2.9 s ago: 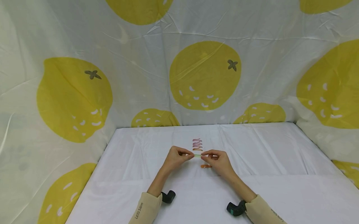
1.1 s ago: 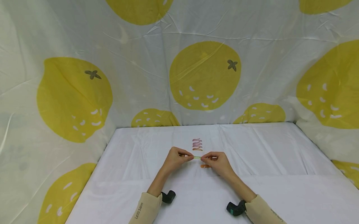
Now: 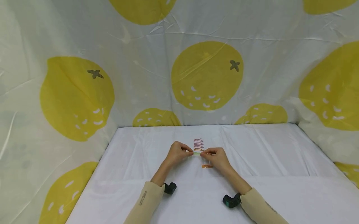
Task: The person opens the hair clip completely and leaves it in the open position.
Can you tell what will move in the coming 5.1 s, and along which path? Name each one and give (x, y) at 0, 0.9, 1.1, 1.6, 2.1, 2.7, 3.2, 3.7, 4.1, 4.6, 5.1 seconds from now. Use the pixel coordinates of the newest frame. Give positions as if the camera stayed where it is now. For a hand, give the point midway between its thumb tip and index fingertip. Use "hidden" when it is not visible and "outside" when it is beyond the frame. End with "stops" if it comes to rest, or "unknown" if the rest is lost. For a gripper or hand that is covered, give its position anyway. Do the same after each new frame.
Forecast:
orange hair clip: (207, 166) (207, 166) (207, 166) (207, 166) (207, 166) (207, 166) (206, 166) (204, 164) (202, 161) (202, 159) (201, 156)
left hand: (190, 154) (190, 152) (191, 152) (191, 152) (188, 151) (193, 160) (196, 163) (197, 165) (197, 163) (196, 160) (195, 156)
right hand: (198, 155) (199, 153) (199, 153) (199, 152) (199, 152) (204, 161) (204, 166) (202, 164) (202, 162) (200, 160) (200, 158)

